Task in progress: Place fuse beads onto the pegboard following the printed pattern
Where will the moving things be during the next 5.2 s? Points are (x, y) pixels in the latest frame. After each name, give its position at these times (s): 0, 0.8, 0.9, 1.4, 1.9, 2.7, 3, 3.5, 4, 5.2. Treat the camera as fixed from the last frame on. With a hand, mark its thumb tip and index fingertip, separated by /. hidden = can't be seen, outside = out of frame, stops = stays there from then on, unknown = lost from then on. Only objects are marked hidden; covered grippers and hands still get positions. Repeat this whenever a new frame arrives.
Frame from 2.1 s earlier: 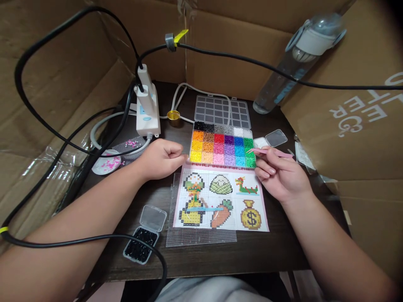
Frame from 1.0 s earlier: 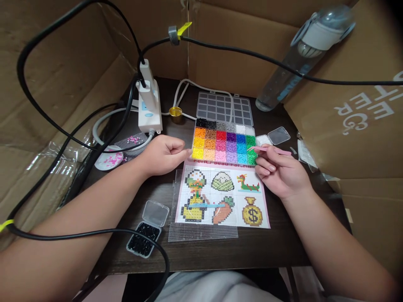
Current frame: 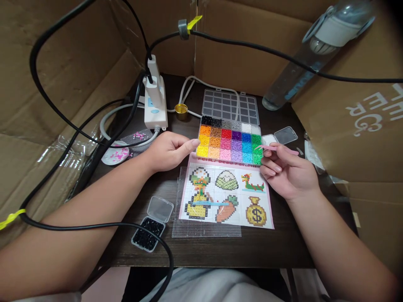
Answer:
pink tweezers: (276, 149) (276, 149) (276, 150) (276, 150) (274, 149) (274, 149) (274, 150) (274, 150) (270, 151) (227, 171)
left hand: (199, 144)/(175, 153) (199, 144)/(177, 157) (198, 144)/(176, 156) (200, 145)/(185, 159) (201, 145)/(187, 159) (201, 144)/(188, 159) (201, 144)/(187, 159) (201, 145)/(189, 158) (200, 145)/(188, 160) (201, 145)/(177, 156)
right hand: (273, 147)/(275, 147) (278, 146)/(275, 146) (279, 144)/(275, 146) (279, 144)/(275, 145) (277, 146)/(277, 146) (276, 145)/(274, 146) (277, 146)/(273, 146) (276, 147)/(272, 146) (272, 148)/(269, 146) (216, 173)/(215, 173)

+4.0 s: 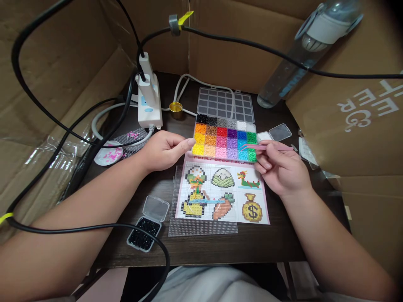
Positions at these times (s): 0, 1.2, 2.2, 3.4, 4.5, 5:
pink tweezers: (264, 148) (223, 169) stops
left hand: (195, 143)/(183, 159) (196, 144)/(172, 155) stops
right hand: (266, 145)/(263, 144) (211, 171)/(210, 171) stops

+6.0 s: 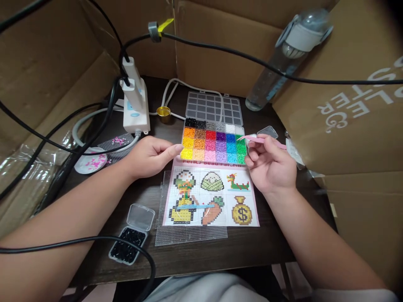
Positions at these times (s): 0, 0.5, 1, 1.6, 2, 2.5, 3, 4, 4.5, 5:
pink tweezers: (261, 141) (257, 141) (254, 143) (245, 148) (240, 152) (239, 149) (236, 143) (208, 134) stops
right hand: (265, 136)/(260, 137) (259, 136)/(256, 135) (255, 138)/(251, 137) (246, 143)/(241, 142) (238, 148)/(231, 148) (237, 146)/(230, 145) (223, 141)/(218, 138) (200, 131)/(195, 129) stops

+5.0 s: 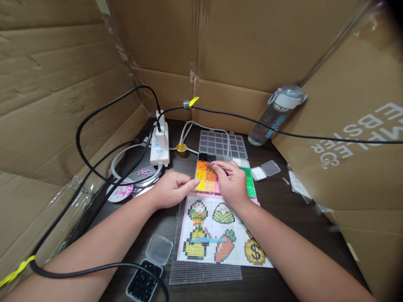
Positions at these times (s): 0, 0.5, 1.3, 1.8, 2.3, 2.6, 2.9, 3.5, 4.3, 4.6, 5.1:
pink tweezers: (222, 168) (222, 169) (263, 157) (256, 190) (258, 192) (254, 193) (253, 194) (254, 193) (254, 193) (258, 192) (258, 190)
right hand: (215, 166)/(211, 163) (215, 166)/(211, 164) (259, 153)/(254, 151) (256, 188)/(252, 189) (253, 190)/(252, 190) (251, 191)/(250, 191) (251, 192)/(251, 191) (250, 192)/(249, 192) (252, 191)/(250, 191) (254, 189)/(253, 190) (255, 188)/(254, 190)

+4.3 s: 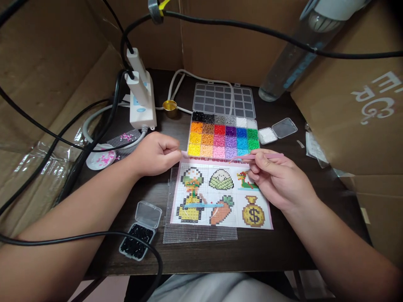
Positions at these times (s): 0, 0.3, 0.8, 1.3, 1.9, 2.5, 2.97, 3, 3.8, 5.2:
pink tweezers: (256, 156) (261, 155) (261, 153) (262, 152) (263, 152) (267, 150) (266, 150) (266, 150) (267, 150) (225, 177)
right hand: (253, 154)/(251, 154) (256, 151)/(255, 154) (257, 150)/(255, 153) (258, 149)/(256, 153) (259, 148)/(256, 151) (261, 146)/(258, 148) (261, 145)/(258, 150) (261, 145)/(258, 150) (261, 145)/(258, 148) (215, 176)/(209, 176)

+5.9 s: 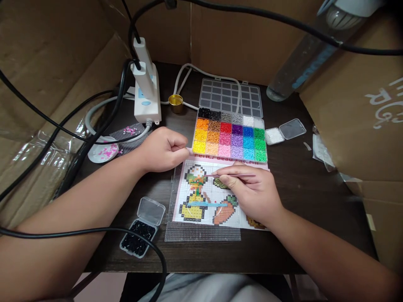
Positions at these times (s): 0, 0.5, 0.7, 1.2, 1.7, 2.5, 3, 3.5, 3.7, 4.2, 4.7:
pink tweezers: (230, 175) (229, 175) (229, 176) (229, 175) (276, 143) (291, 135) (296, 135) (299, 134) (300, 134) (297, 136) (269, 157)
right hand: (219, 175)/(214, 175) (218, 177)/(213, 176) (218, 177)/(213, 176) (220, 175)/(215, 174) (278, 138)/(271, 139) (297, 130)/(291, 131) (299, 129)/(297, 130) (298, 127)/(297, 130) (301, 125)/(301, 129) (295, 128)/(300, 130) (263, 157)/(262, 154)

